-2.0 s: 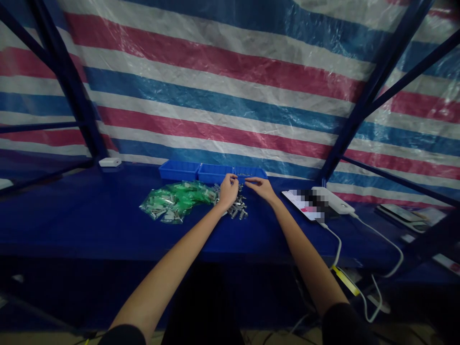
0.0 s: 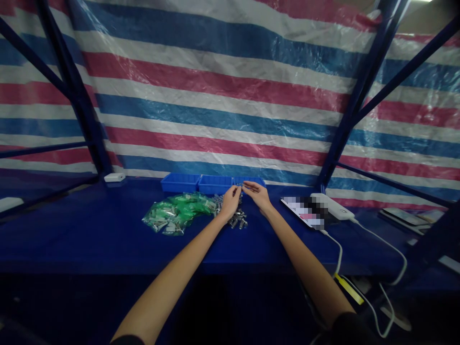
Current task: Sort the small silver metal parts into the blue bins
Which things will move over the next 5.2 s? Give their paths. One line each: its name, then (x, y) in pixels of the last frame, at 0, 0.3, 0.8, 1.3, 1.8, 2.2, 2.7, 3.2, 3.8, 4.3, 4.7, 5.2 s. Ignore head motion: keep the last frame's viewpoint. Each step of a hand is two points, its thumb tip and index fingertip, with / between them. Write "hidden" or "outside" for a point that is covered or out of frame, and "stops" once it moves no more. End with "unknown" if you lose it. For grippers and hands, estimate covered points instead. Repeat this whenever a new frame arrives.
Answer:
small silver metal part: hidden hidden hidden hidden hidden hidden (242, 200) (242, 192) (241, 190) (237, 189) stops
left hand: (240, 187)/(243, 191) (240, 188)/(242, 190) (240, 189)/(242, 192) (244, 206)/(244, 204) (244, 206)/(243, 204) (242, 202)/(242, 204) (239, 200)/(240, 200) (240, 191)/(240, 196) (240, 188)/(240, 194) (237, 187)/(243, 190) (238, 188)/(242, 191) (239, 186)/(238, 193)
right hand: (242, 188)/(243, 183) (242, 188)/(241, 184) (242, 188)/(240, 186) (247, 189)/(246, 189) (252, 189)/(252, 187) (246, 196)/(244, 193) (244, 208)/(241, 204) (242, 193)/(241, 186) (241, 190)/(242, 182) (239, 190)/(237, 185) stops

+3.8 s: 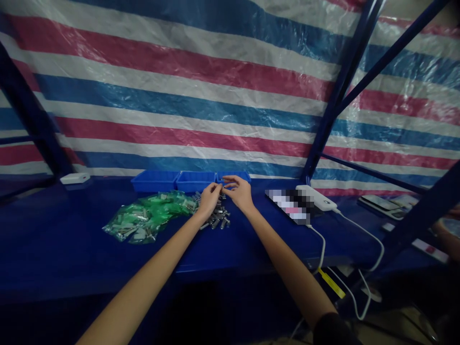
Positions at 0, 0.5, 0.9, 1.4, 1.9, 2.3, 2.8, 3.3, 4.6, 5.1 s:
small silver metal part: (221, 188) (217, 186) (217, 185) (218, 184) (216, 184) (215, 184) (227, 183) (233, 183) hidden hidden
left hand: (221, 185)/(222, 191) (217, 185)/(224, 187) (219, 185)/(224, 189) (219, 183)/(219, 191) (216, 183)/(216, 192) (216, 183)/(219, 191) (215, 184)/(220, 193) (226, 199)/(227, 201) (220, 200)/(222, 197) (221, 194)/(223, 192)
right hand: (221, 188)/(223, 178) (219, 188)/(217, 182) (220, 186)/(217, 181) (219, 187)/(218, 182) (217, 190)/(217, 182) (216, 187)/(216, 181) (227, 182)/(226, 187) (233, 182)/(231, 187) (226, 201)/(224, 196) (228, 196)/(228, 192)

